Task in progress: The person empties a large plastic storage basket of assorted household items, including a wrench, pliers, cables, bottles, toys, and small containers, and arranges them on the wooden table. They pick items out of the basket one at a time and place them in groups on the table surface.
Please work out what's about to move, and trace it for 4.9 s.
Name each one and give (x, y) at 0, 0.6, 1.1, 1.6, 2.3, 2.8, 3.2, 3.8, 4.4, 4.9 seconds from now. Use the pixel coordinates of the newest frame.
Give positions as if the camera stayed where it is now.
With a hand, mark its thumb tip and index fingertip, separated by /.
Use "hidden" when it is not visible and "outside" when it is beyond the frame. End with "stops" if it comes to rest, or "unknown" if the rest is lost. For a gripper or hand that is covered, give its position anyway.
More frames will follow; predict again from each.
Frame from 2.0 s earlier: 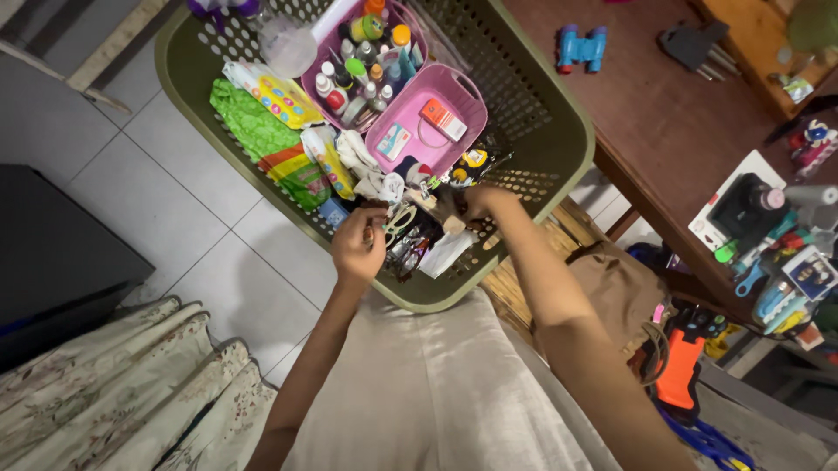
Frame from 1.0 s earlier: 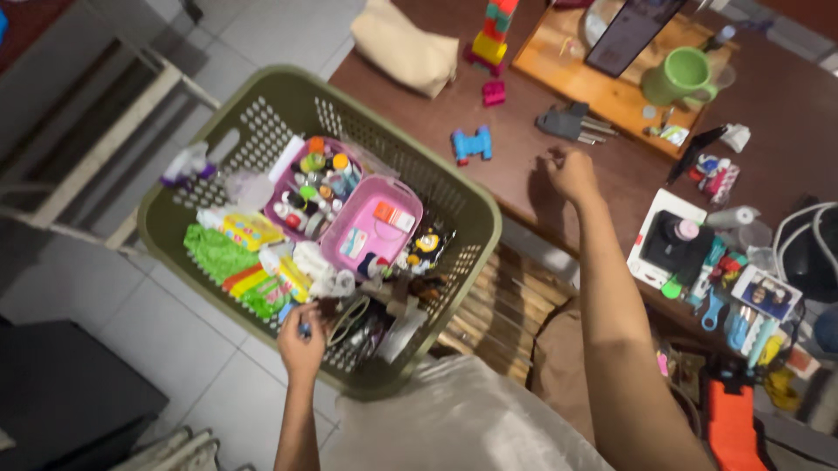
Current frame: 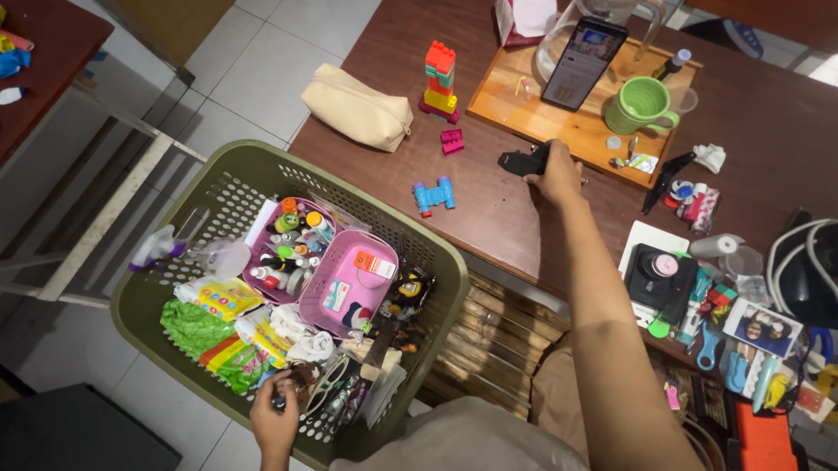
hex key set in black holder: (530, 162) (526, 173) (484, 210) (378, 335) (344, 343) (324, 349) (335, 319) (402, 277) (406, 276) (421, 288)
left hand: (289, 381)/(287, 373) (291, 380)/(289, 372) (297, 357)/(299, 352) (360, 311)/(389, 312) (325, 342)/(337, 318) (315, 338)/(338, 330) (335, 323)/(343, 311) (406, 288)/(404, 278) (410, 285)/(409, 271) (409, 283)/(420, 274)
right hand: (525, 181)/(548, 147) (530, 186)/(536, 166) (497, 223)/(484, 205) (368, 374)/(344, 364) (356, 349)/(350, 331) (316, 368)/(312, 359) (388, 346)/(383, 339) (505, 420)/(503, 410) (522, 428)/(520, 420) (528, 405)/(526, 397)

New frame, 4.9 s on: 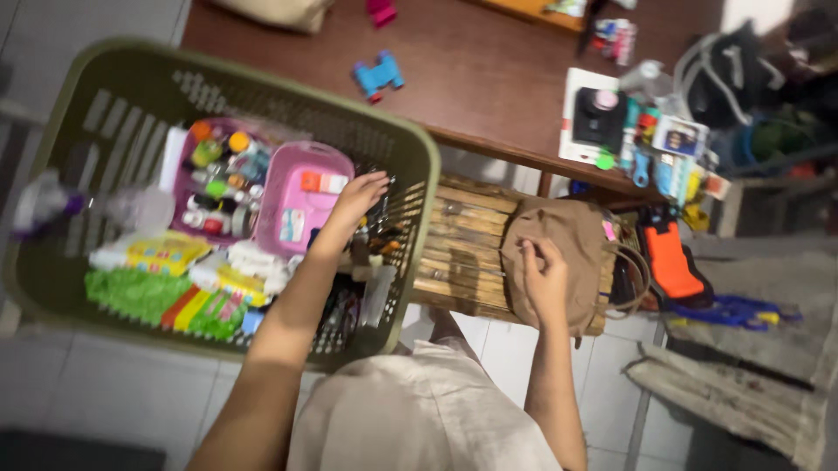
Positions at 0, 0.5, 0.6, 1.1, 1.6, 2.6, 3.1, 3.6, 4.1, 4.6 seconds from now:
black clothes iron with white cord: (724, 81) (724, 81) (724, 81) (724, 81) (701, 67) (753, 66) (814, 89) outside outside (637, 142)
left hand: (376, 184)/(383, 174) (390, 210)/(398, 202) (392, 219)/(399, 210) (419, 245)/(418, 234) (414, 253)/(411, 242) (425, 255)/(423, 246) (438, 245)/(438, 236) (481, 231)/(483, 223) (646, 194)/(657, 203) (560, 200)/(578, 203)
right hand: (525, 244)/(520, 240) (644, 208)/(636, 202) (675, 192)/(669, 185) (744, 97)/(809, 67) (726, 83)/(764, 64) (796, 67)/(813, 66) outside outside outside (717, 183)/(700, 153)

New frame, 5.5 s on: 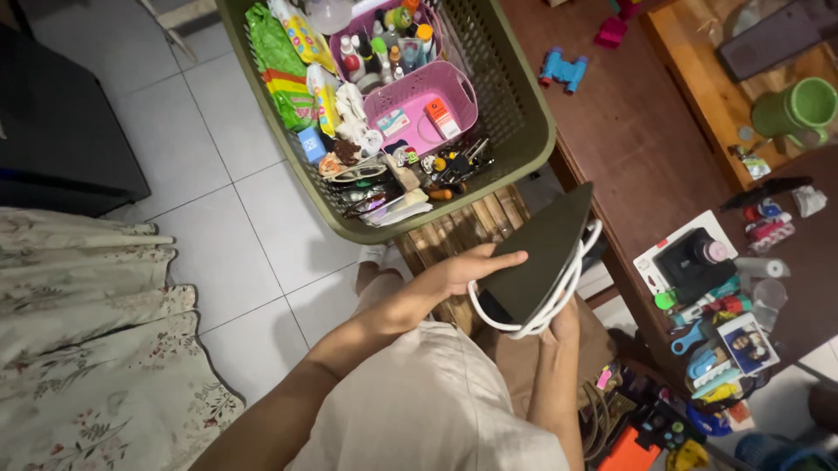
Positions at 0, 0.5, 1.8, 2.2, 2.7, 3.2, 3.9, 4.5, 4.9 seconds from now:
black clothes iron with white cord: (540, 266) (504, 194) (470, 166) (464, 169) (471, 162) (479, 157) (486, 159) stops
left hand: (522, 255)/(534, 261) (482, 178)/(491, 197) (471, 137)/(478, 143) (454, 155)/(467, 126) (451, 161)/(466, 122) (453, 167)/(459, 127) (454, 155)/(459, 148) (530, 211)/(538, 202) (583, 256)/(590, 250)
right hand: (554, 281)/(543, 267) (510, 220)/(516, 206) (475, 173)/(492, 179) (469, 177)/(486, 176) (454, 186)/(466, 174) (457, 188)/(470, 181) (610, 277)/(615, 269) (668, 429)/(671, 425) (749, 430)/outside

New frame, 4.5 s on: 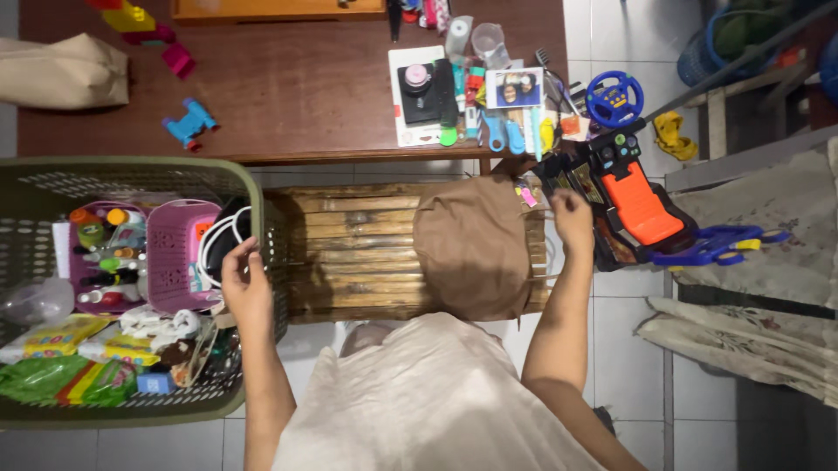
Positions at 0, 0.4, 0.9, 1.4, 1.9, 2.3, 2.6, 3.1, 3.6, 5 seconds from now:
purple toothbrush: (555, 81) (555, 81) (555, 81) (573, 72) (524, 24) (362, 176) (342, 197) (311, 236) (307, 239) (290, 207)
small white bottle: (458, 34) (458, 34) (458, 34) (458, 34) (458, 34) (458, 34) (458, 34) (462, 41) (463, 36) (314, 195)
small clear plastic cup: (488, 42) (488, 42) (488, 42) (488, 42) (488, 42) (488, 42) (488, 43) (486, 45) (485, 47) (331, 189)
left hand: (255, 254)/(253, 242) (320, 225)/(321, 215) (355, 209)/(357, 199) (349, 209)/(351, 201) (381, 188)/(384, 176) (363, 168)/(379, 161) (340, 188)/(357, 182) (309, 228)/(325, 219) (302, 231)/(318, 222) (324, 200)/(299, 196)
right hand: (555, 198)/(556, 192) (567, 141)/(623, 119) (585, 88)/(585, 82) (579, 96)/(585, 87) (549, 48)/(546, 28) (413, 128)/(409, 115) (462, 50)/outside (464, 56)/(464, 23) (463, 49)/(465, 22) (319, 208)/(299, 188)

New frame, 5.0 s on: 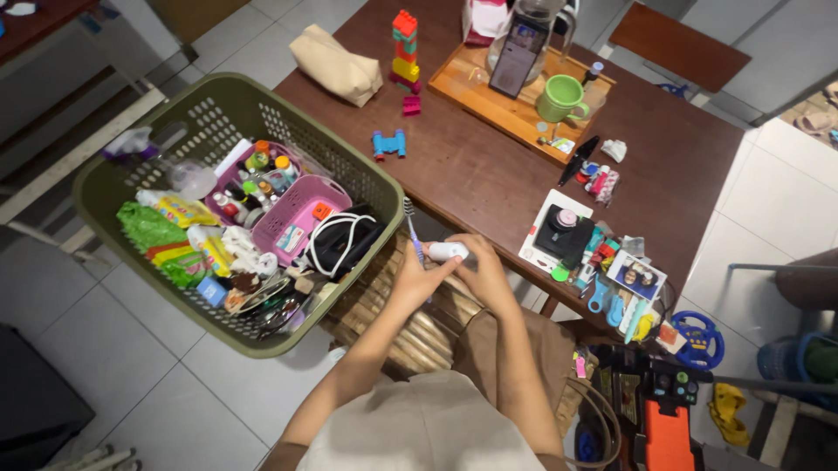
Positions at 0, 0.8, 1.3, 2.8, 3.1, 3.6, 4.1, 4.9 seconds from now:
purple toothbrush: (418, 245) (416, 260) (384, 253) (220, 250) (224, 252) (242, 246) (241, 225) (212, 242)
small white bottle: (446, 250) (435, 265) (397, 248) (208, 226) (205, 223) (226, 226) (246, 199) (237, 202)
small clear plastic cup: (465, 255) (466, 251) (428, 253) (301, 229) (304, 235) (269, 221) (234, 209) (237, 203)
left hand: (456, 259)/(436, 243) (434, 266)/(434, 263) (395, 251)/(401, 242) (211, 233)/(204, 224) (208, 230)/(206, 220) (230, 229)/(225, 225) (233, 213)/(214, 198) (195, 223)/(190, 222)
right hand: (452, 263)/(450, 240) (465, 249)/(463, 242) (416, 268)/(408, 258) (287, 231)/(309, 217) (286, 237)/(307, 221) (259, 210)/(267, 212) (248, 207)/(245, 192) (293, 244)/(307, 233)

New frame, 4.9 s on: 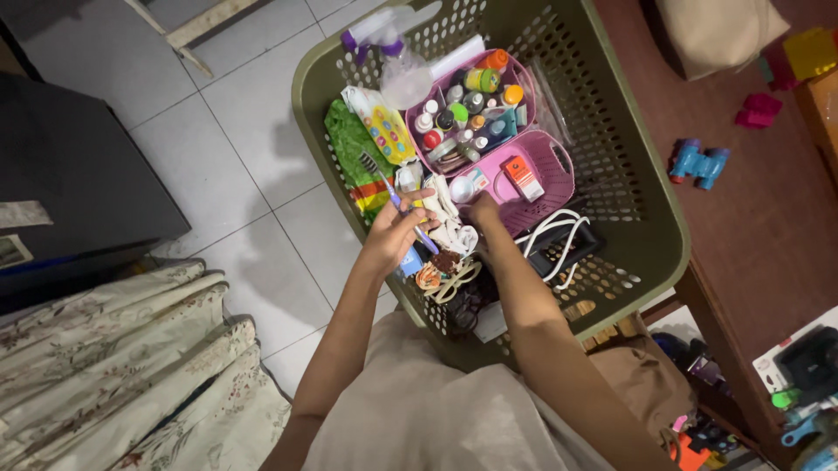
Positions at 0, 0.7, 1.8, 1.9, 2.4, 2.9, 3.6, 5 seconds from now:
purple toothbrush: (398, 203) (406, 210) (510, 159) (507, 156) (498, 155) stops
left hand: (418, 212)/(414, 208) (419, 208)/(426, 195) (443, 214)/(445, 192) (438, 215)/(442, 195) (442, 212)/(447, 200) (502, 235)/(510, 226) (597, 314)/(601, 308) (717, 415)/(718, 407)
right hand: (457, 210)/(473, 199) (442, 198)/(470, 196) (510, 152)/(516, 153) (506, 149)/(506, 151) (521, 141)/(523, 138) (602, 222)/(595, 213) (719, 393)/(714, 385) outside

